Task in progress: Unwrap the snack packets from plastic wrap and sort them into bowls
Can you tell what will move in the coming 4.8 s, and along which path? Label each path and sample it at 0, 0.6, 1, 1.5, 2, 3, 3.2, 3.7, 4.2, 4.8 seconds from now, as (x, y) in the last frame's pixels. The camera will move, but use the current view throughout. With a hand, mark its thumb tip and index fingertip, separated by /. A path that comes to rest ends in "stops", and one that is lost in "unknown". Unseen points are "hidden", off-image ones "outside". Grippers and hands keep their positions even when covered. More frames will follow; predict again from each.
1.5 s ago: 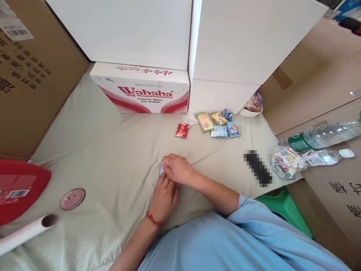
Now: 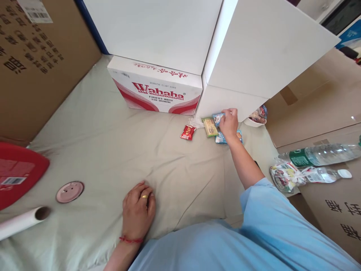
clear plastic wrap sheet: (196, 122) (202, 145) (187, 179) (178, 177) (168, 176) (172, 175) (167, 186) (180, 188) (172, 177) (171, 176)
left hand: (151, 193)/(154, 190) (148, 194)/(151, 190) (188, 191)/(178, 173) (154, 183)/(154, 187) (145, 186)/(141, 185) (167, 212)/(174, 194) (151, 200)/(156, 189) (165, 181)/(169, 173) (146, 189)/(145, 174) (145, 181)/(146, 167)
right hand: (223, 118)/(220, 113) (211, 141)/(213, 141) (197, 168)/(200, 167) (198, 163)/(198, 163) (192, 168)/(186, 170) (174, 182)/(165, 183) (182, 188)/(175, 191) (196, 214)/(191, 214) (216, 178)/(210, 177) (205, 214)/(199, 222)

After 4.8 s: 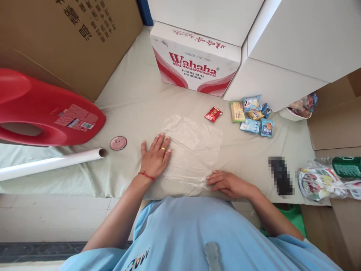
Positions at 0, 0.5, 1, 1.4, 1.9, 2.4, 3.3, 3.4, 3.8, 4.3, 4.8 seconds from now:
clear plastic wrap sheet: (191, 151) (188, 148) (188, 147) (189, 147) (183, 151) stops
red snack packet: (213, 114) (213, 114) (213, 114) (213, 114) (217, 122) (210, 144) (191, 143) (189, 144) (187, 143) (190, 145) (190, 150)
left hand: (169, 149)/(171, 137) (174, 148)/(177, 137) (171, 145)/(174, 135) (172, 147)/(171, 133) (173, 146)/(171, 133) (172, 146)/(172, 133) (172, 146)/(171, 133) (172, 146)/(171, 133) (170, 146)/(169, 132) (167, 150)/(167, 136) (172, 167)/(167, 147)
right hand: (216, 190)/(210, 196) (202, 169)/(196, 160) (211, 172)/(203, 168) (225, 154)/(218, 152) (221, 125)/(218, 119) (213, 141)/(210, 135) (193, 148)/(187, 142) (192, 148)/(185, 144) (191, 152)/(185, 143) (206, 175)/(199, 174) (194, 158)/(189, 147)

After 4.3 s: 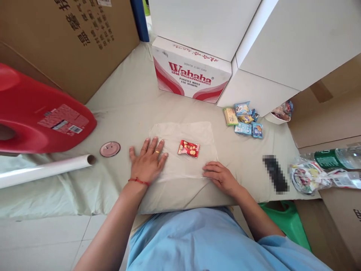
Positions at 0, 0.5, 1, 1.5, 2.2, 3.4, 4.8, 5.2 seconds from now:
red snack packet: (189, 148) (190, 154) (187, 156) (181, 161) (185, 160) (185, 153) stops
white paper bowl with teal print: hidden (140, 54) (140, 54) (140, 54) (121, 82) (213, 132) (214, 131) (215, 134)
left hand: (165, 154)/(164, 141) (171, 173)/(165, 152) (171, 183)/(166, 154) (165, 175)/(160, 153) (134, 93)/(119, 86) (197, 145)/(207, 144) (201, 144)/(209, 139) (200, 142)/(209, 133)
right hand: (208, 178)/(200, 177) (194, 161)/(189, 150) (191, 158)/(182, 150) (188, 165)/(179, 159) (192, 165)/(187, 155) (203, 142)/(203, 131) (207, 141)/(204, 136) (221, 120)/(222, 113)

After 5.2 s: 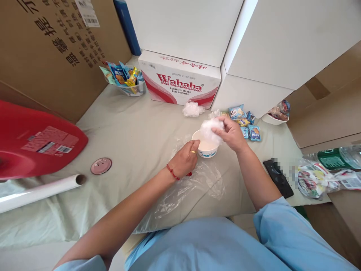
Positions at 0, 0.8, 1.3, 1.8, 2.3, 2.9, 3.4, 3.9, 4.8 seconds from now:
white paper bowl with teal print: (206, 145) (210, 147) (305, 121) hidden hidden hidden hidden hidden hidden
larger crumpled white plastic wad: (211, 129) (210, 111) stops
clear bowl of snack packets: (126, 79) (126, 79) (126, 79) (126, 79) (126, 79) (126, 79) (127, 82) (152, 115) (150, 114)
yellow snack stick: (132, 77) (132, 77) (132, 77) (132, 77) (132, 77) (132, 77) (135, 79) (160, 115) (184, 152)
left hand: (193, 152)/(202, 142) (201, 162)/(205, 161) (169, 174)/(172, 165) (165, 170)/(170, 161) (171, 153)/(175, 144) (145, 122)/(141, 114) (140, 99)/(136, 96) (145, 134)/(149, 129) (166, 157)/(166, 152)
right hand: (213, 128)/(214, 121) (221, 164)/(214, 160) (306, 128)/(308, 126) (278, 119)/(276, 120) (202, 157)/(197, 148) (216, 151)/(215, 144) (216, 150)/(214, 146) (216, 150)/(213, 148) (218, 150)/(214, 150)

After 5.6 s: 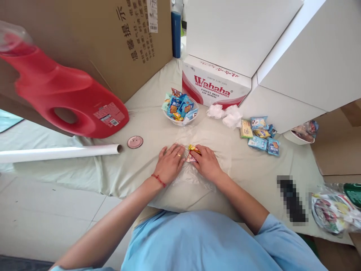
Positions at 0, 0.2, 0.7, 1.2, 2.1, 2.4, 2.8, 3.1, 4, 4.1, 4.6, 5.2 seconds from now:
clear plastic wrap sheet: (197, 162) (197, 162) (197, 162) (198, 162) (200, 147) (199, 151) (196, 151) (194, 150) (202, 154) (200, 155) (201, 160) (196, 158)
red snack packet: (192, 157) (199, 159) (198, 158) (200, 160) (198, 153) (196, 156) (200, 159) (202, 160) (203, 164) (201, 164) (195, 163) (194, 160)
yellow snack stick: (193, 149) (198, 151) (197, 150) (204, 152) (198, 148) (196, 149) (199, 150) (199, 151) (202, 155) (194, 151) (204, 156) (203, 157)
left hand: (183, 158)/(187, 148) (183, 162)/(187, 150) (180, 174)/(186, 159) (172, 159)/(174, 161) (179, 140)/(180, 141) (172, 144)/(177, 141) (191, 158)/(196, 156) (193, 158)/(199, 152) (198, 159)/(202, 155) (198, 159)/(202, 157) (185, 157)/(194, 157) (170, 151)/(177, 149)
right hand: (192, 162)/(189, 153) (199, 163)/(194, 157) (203, 175)/(198, 161) (222, 174)/(217, 173) (202, 157)/(198, 150) (200, 164)/(197, 152) (208, 150)/(207, 144) (204, 149)/(202, 151) (204, 146)/(203, 146) (203, 155)/(202, 157) (200, 167)/(193, 155) (196, 173)/(188, 162)

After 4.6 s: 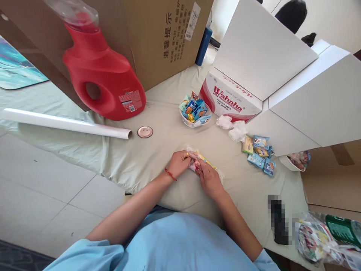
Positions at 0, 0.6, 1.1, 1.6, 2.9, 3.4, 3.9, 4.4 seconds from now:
clear plastic wrap sheet: (200, 164) (198, 162) (206, 170) (210, 174) (199, 159) (209, 169) (241, 161) (262, 156)
red snack packet: (197, 166) (196, 163) (198, 164) (195, 162) (199, 160) (210, 170) (242, 162) (264, 156)
yellow snack stick: (206, 161) (205, 162) (207, 163) (207, 162) (198, 155) (204, 165) (237, 159) (258, 155)
left hand: (189, 158)/(197, 160) (177, 149)/(183, 148) (197, 164)/(195, 166) (205, 180)/(208, 169) (185, 164)/(188, 163) (212, 171)/(208, 168) (189, 167)/(184, 162) (182, 178)/(185, 172)
right hand: (200, 171)/(196, 158) (195, 176)/(191, 163) (195, 176)/(190, 165) (220, 177)/(222, 171) (203, 165)/(199, 159) (216, 172)/(210, 166) unknown

